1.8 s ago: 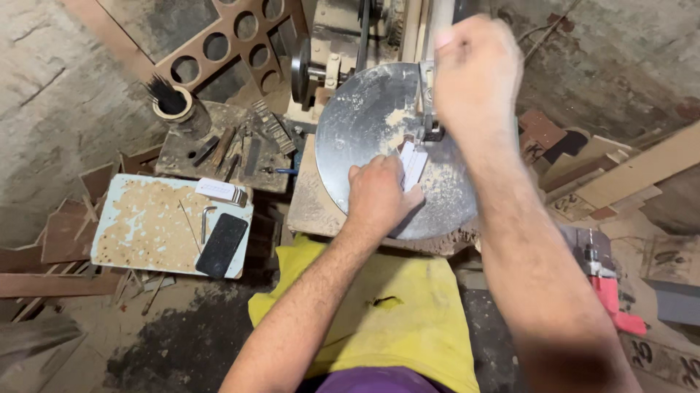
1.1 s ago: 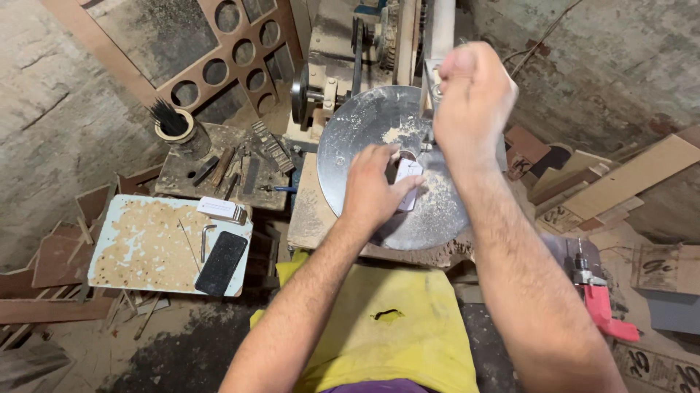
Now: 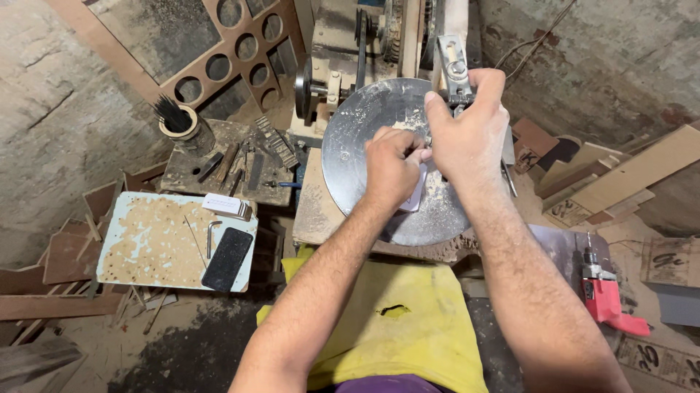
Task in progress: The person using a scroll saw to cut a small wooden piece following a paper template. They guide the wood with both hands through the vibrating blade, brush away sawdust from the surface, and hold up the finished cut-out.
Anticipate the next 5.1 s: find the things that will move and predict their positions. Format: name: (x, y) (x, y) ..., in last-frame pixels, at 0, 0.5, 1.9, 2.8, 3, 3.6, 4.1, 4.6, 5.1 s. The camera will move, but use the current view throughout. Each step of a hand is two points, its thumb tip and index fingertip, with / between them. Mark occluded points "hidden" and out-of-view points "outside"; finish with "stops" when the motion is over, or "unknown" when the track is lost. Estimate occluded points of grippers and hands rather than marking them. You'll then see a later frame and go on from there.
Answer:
small wooden block with white paper template: (416, 190) (416, 190) (416, 172) (177, 248) (179, 258) stops
small wooden block with white paper template: (222, 203) (222, 203) (222, 203) (222, 203) (218, 206) (237, 191) (424, 194) (455, 176) (455, 163)
left hand: (430, 152)/(420, 150) (432, 151)/(425, 149) (417, 192)/(398, 163) (211, 235)/(181, 241) (245, 204)/(209, 210) (275, 196)/(236, 180) (433, 212)/(414, 161) (423, 171)/(417, 150) (433, 155)/(430, 151)
right hand: (435, 95)/(469, 82) (434, 95)/(466, 84) (466, 164)/(448, 160) (465, 222)/(471, 219) (464, 221)/(470, 218) (447, 225)/(451, 216) (412, 217)/(432, 178) (463, 170)/(444, 156) (464, 160)/(450, 145)

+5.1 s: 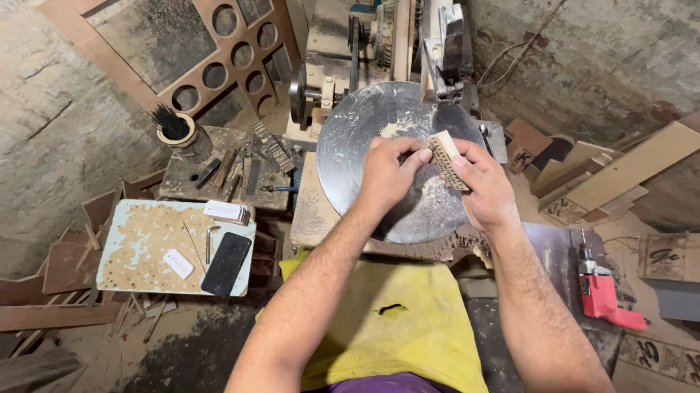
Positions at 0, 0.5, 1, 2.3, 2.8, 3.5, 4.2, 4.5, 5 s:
small wooden block with white paper template: (448, 162) (445, 150) (450, 155) (410, 174) (419, 176) (418, 183) stops
scroll saw upper arm with blade clamp: (446, 52) (446, 52) (446, 52) (446, 52) (441, 61) (436, 69) (436, 69) (437, 60) (437, 73)
thin scroll saw blade: (422, 154) (425, 154) (423, 146) (395, 145) (415, 134) hidden hidden hidden hidden
left hand: (427, 155)/(423, 151) (428, 154)/(423, 152) (430, 152)/(425, 149) (380, 158)/(388, 133) (418, 143)/(411, 127) (425, 147)/(417, 118) (413, 141)/(420, 128) (409, 142)/(415, 132) (421, 165)/(409, 143)
right hand: (457, 159)/(443, 144) (451, 157)/(442, 141) (457, 156)/(445, 141) (422, 173)/(429, 149) (434, 32)/(437, 48) (424, 173)/(429, 162) (442, 57)/(476, 20) (401, 74)/(455, 27) (428, 107)/(442, 67)

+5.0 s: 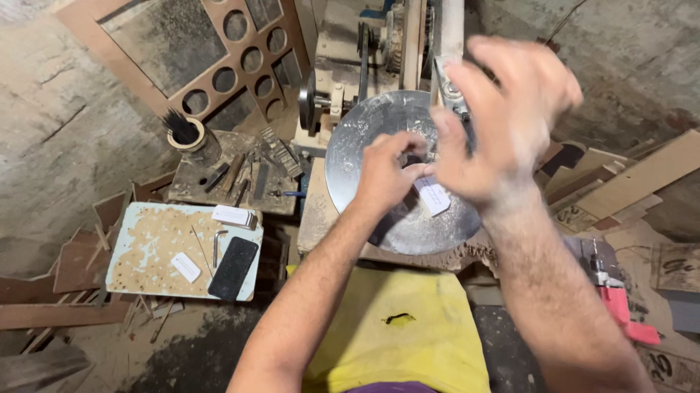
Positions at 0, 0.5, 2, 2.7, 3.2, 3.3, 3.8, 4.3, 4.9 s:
small wooden block with white paper template: (432, 194) (415, 181) (404, 178) (405, 173) (406, 170) (405, 170) (405, 168) (406, 168) (408, 175)
scroll saw upper arm with blade clamp: (451, 79) (426, 99) (437, 101) stops
left hand: (431, 169)/(419, 147) (447, 206)/(392, 169) (397, 195)/(394, 171) (400, 193)/(396, 170) (401, 190)/(396, 167) (400, 189)/(395, 166) (401, 189)/(395, 167) (401, 188)/(394, 165) (408, 196)/(395, 174)
right hand: (441, 112)/(455, 73) (396, 3)/outside (413, 192)/(424, 162) (419, 186)/(438, 142) (410, 180)/(404, 149) (419, 184)/(440, 145) (416, 183)/(414, 153) (415, 181)/(432, 142) (419, 182)/(432, 147)

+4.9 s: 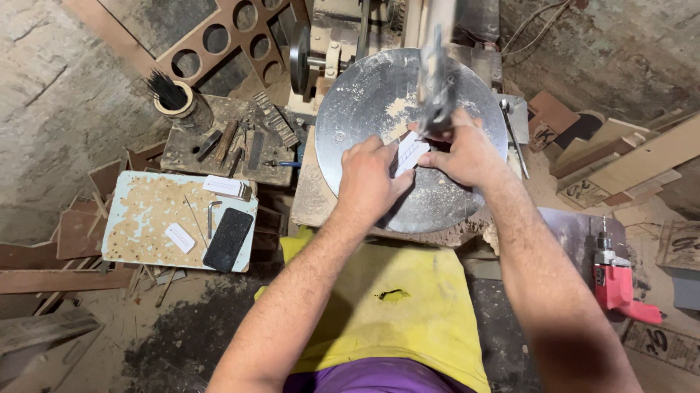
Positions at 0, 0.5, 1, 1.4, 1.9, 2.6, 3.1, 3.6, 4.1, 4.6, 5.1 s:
left hand: (410, 176)/(397, 152) (429, 187)/(405, 162) (429, 185)/(404, 158) (428, 185)/(405, 158) (428, 184)/(404, 155) (429, 182)/(406, 157) (431, 183)/(407, 161) (432, 181)/(408, 160) stops
right hand: (422, 160)/(439, 121) (427, 138)/(433, 134) (425, 135)/(427, 133) (425, 141)/(434, 133) (423, 137)/(423, 129) (428, 136)/(437, 124) (431, 141)/(437, 127) (431, 140)/(433, 128) (427, 139)/(426, 118) (423, 132)/(415, 124) (438, 140)/(439, 128)

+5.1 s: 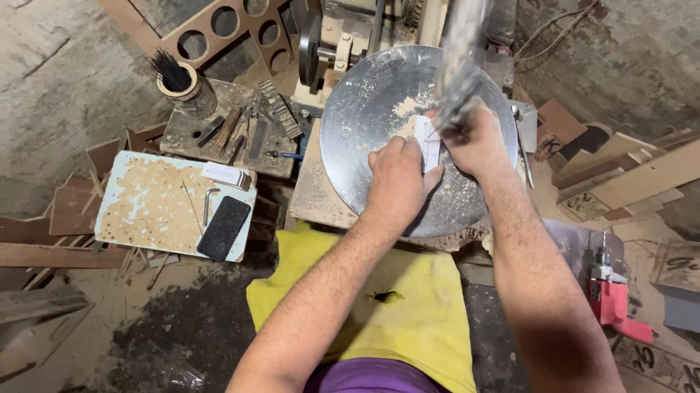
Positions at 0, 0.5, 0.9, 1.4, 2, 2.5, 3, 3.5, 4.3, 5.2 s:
left hand: (440, 174)/(417, 151) (442, 173)/(415, 153) (443, 168)/(417, 150) (443, 166)/(418, 147) (443, 165)/(417, 148) (447, 163)/(419, 144) (449, 161)/(421, 145) (446, 162)/(421, 146) (447, 163)/(419, 147) (440, 166)/(424, 145)
right hand: (450, 138)/(451, 126) (442, 131)/(439, 115) (441, 126)/(441, 111) (447, 141)/(454, 104) (475, 101)/(463, 102) (438, 114)/(439, 101) (452, 108)/(448, 101) (455, 89)/(444, 86) (444, 131)/(435, 104) (448, 143)/(458, 119)

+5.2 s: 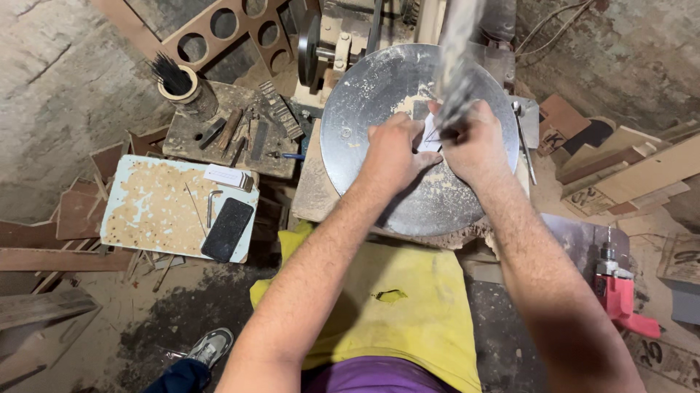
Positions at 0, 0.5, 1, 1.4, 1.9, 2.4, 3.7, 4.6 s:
left hand: (438, 161)/(422, 140) (433, 163)/(431, 133) (437, 164)/(441, 132) (440, 163)/(439, 131) (441, 164)/(440, 132) (446, 162)/(422, 145) (435, 163)/(420, 142) (429, 167)/(433, 129)
right hand: (447, 139)/(456, 114) (453, 143)/(463, 127) (455, 136)/(455, 128) (459, 145)/(470, 123) (456, 136)/(452, 132) (437, 119)/(427, 101) (441, 126)/(433, 111) (445, 129)/(447, 124)

